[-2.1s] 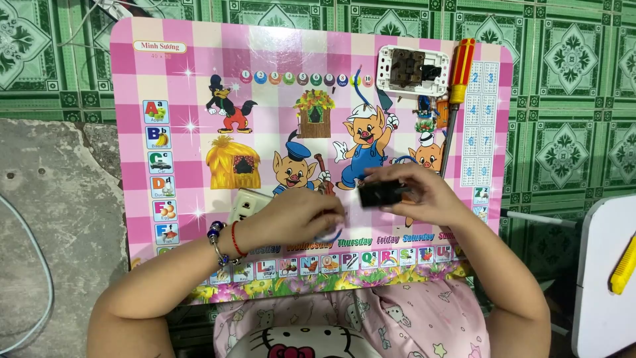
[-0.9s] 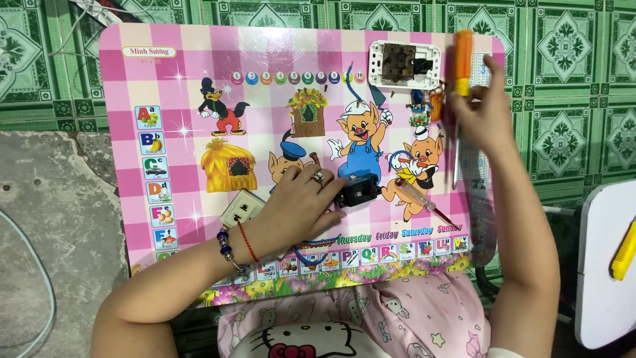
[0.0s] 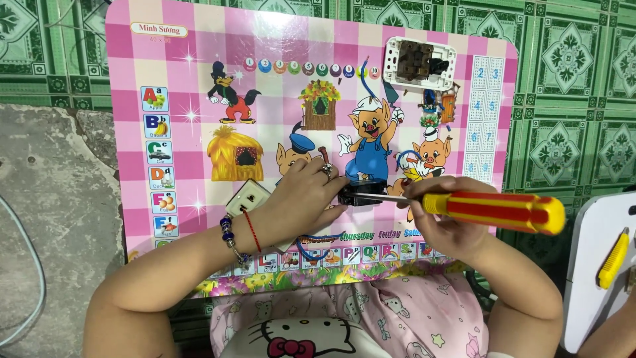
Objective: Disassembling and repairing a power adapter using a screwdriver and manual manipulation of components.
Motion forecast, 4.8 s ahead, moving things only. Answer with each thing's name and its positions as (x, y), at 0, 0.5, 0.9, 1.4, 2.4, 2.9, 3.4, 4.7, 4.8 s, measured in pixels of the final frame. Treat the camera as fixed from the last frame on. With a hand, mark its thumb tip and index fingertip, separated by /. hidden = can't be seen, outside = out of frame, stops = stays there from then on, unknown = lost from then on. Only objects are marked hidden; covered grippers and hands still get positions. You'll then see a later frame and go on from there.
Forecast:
red and yellow screwdriver: (442, 204) (434, 215) (421, 205) (409, 210) (526, 277) (475, 210) (538, 270) (546, 275) (498, 252)
black adapter block: (363, 193) (362, 192) (361, 193) (364, 203) (353, 195) (350, 192) hidden hidden hidden
left hand: (342, 206)/(344, 182) (343, 207)/(344, 182) (344, 207)/(344, 182) (360, 214)/(374, 153) (476, 298)/(514, 258) (408, 199)/(499, 207) (469, 307)/(510, 248) (464, 248)/(503, 248) (462, 240)/(505, 261)
right hand: (410, 202)/(445, 181) (405, 212)/(439, 192) (402, 211)/(390, 202) (379, 210)/(375, 200) (364, 203)/(355, 178) (358, 197)/(352, 172) (360, 195)/(355, 173) (367, 183)/(355, 160) (365, 196)/(358, 169)

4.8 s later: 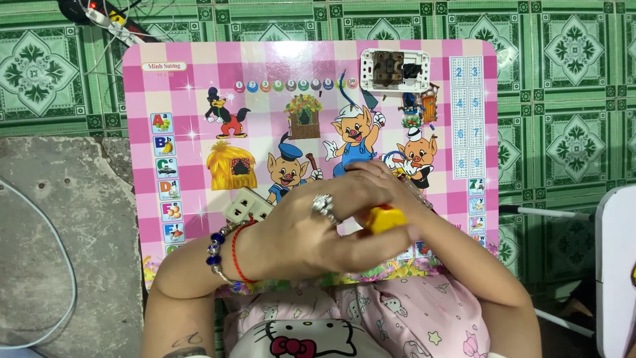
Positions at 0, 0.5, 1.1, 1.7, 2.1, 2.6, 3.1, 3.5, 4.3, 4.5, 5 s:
red and yellow screwdriver: (382, 219) (379, 265) (355, 243) (352, 230) (345, 245) (365, 263) (364, 230) (375, 220) (339, 203) (358, 239) (366, 242)
left hand: (398, 224)/(413, 233) (393, 299)/(428, 288) (384, 247)/(412, 248) (380, 228)/(408, 231) (379, 243)/(403, 248) (382, 275)/(420, 281) (365, 243)/(407, 237) (371, 261)/(418, 249) (381, 192)/(397, 180) (376, 253)/(416, 239) (385, 273)/(415, 256)

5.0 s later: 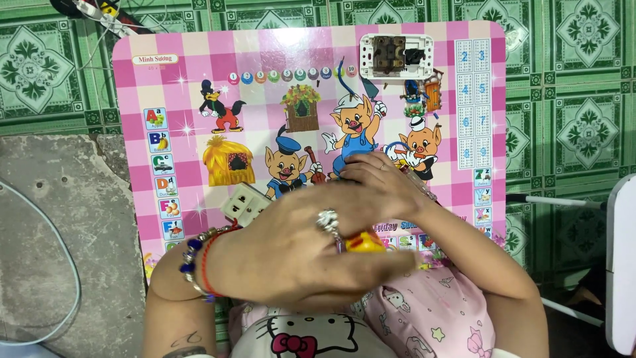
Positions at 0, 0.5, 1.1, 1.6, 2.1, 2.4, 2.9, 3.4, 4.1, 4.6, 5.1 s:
red and yellow screwdriver: (363, 243) (332, 249) (343, 234) (375, 210) (386, 243) (394, 227) (394, 265) (368, 235) (381, 231) (378, 208) (390, 229)
left hand: (383, 275)/(414, 258) (387, 299)/(358, 301) (372, 233)/(378, 234) (386, 267)/(421, 221) (408, 266)/(422, 248) (374, 231)/(433, 234) (382, 276)/(419, 249) (396, 253)/(422, 250) (417, 240)/(427, 233) (407, 261)/(430, 216) (380, 274)/(422, 252)
right hand: (351, 208)/(343, 174) (349, 202)/(344, 176) (348, 201)/(344, 176) (356, 194)/(346, 171) (356, 182)/(350, 175) (367, 183)/(354, 167) (349, 201)/(349, 177) (354, 189)/(347, 176) (357, 185)/(349, 176) (353, 191)/(348, 169) (354, 189)/(348, 175)

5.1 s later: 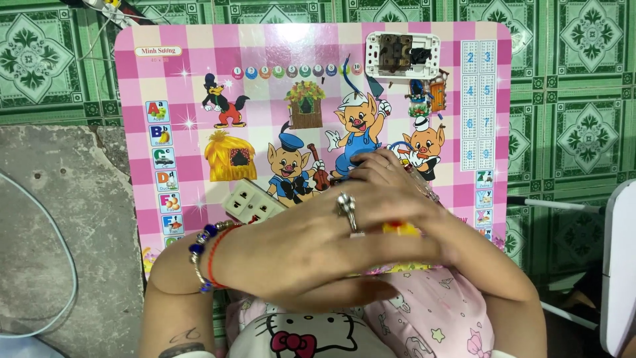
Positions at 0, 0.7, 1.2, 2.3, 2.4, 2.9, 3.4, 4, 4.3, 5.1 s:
red and yellow screwdriver: (397, 229) (391, 266) (384, 289) (383, 237) (383, 231) (380, 245) (372, 261) (381, 265) (387, 277) (390, 248)
left hand: (385, 274)/(431, 252) (385, 269)/(434, 283) (379, 301)/(436, 336) (407, 240)/(433, 253) (384, 219)/(428, 231) (411, 262)/(426, 251) (396, 251)/(417, 254) (431, 282)/(411, 265) (392, 302)/(439, 320) (396, 265)/(430, 228)
right hand: (356, 187)/(350, 173) (352, 197)/(351, 174) (349, 199)/(352, 174) (354, 192)/(350, 169) (359, 183)/(353, 167) (357, 190)/(352, 174) (354, 192)/(353, 174) (358, 188)/(353, 174) (354, 200)/(354, 173) (365, 178)/(358, 159)

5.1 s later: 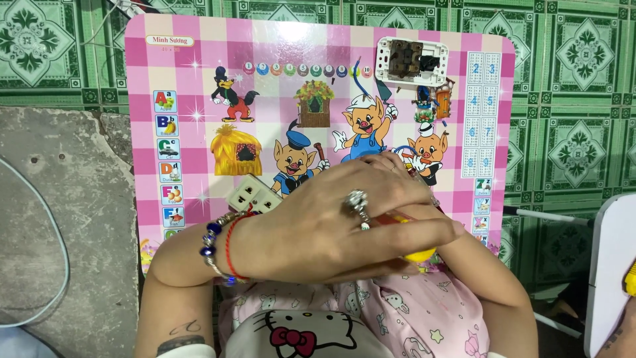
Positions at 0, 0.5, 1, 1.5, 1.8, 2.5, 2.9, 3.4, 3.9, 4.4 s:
red and yellow screwdriver: (407, 244) (397, 269) (397, 253) (368, 250) (379, 226) (382, 214) (383, 214) (385, 216) (378, 212) (383, 211)
left hand: (413, 260)/(449, 225) (401, 272)/(436, 251) (363, 260)/(429, 229) (417, 257)/(384, 218) (414, 234)/(387, 202) (413, 230)/(385, 191) (413, 229)/(382, 194) (408, 226)/(388, 194) stops
right hand: (366, 179)/(359, 160) (362, 184)/(356, 172) (362, 203)/(355, 172) (357, 192)/(356, 174) (357, 191)/(354, 170) (359, 194)/(355, 169) (358, 194)/(353, 169) (357, 197)/(353, 172) (356, 191)/(352, 170) (358, 197)/(355, 168)

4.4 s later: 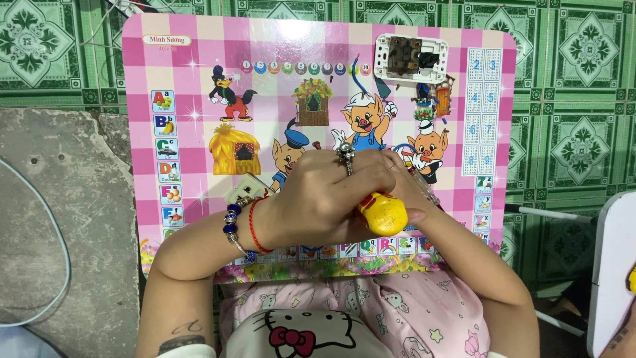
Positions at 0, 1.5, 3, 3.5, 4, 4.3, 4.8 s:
red and yellow screwdriver: (379, 211) (407, 227) (290, 97) (291, 103) stops
black adapter block: hidden hidden (356, 188) (353, 190) (355, 199) stops
cream socket with wires: (247, 192) (247, 192) (247, 192) (256, 210) (226, 197) (233, 196) (233, 199)
left hand: (406, 225)/(382, 191) (418, 246)/(460, 231) (314, 137)/(313, 133) (324, 215)/(323, 209) (314, 203)/(314, 197) (319, 205)/(317, 201) (319, 206)/(318, 199)
right hand: (357, 196)/(354, 167) (359, 190)/(357, 171) (349, 200)/(351, 174) (347, 199)/(348, 175) (354, 207)/(350, 183) (351, 208)/(349, 187) (351, 211)/(348, 190)

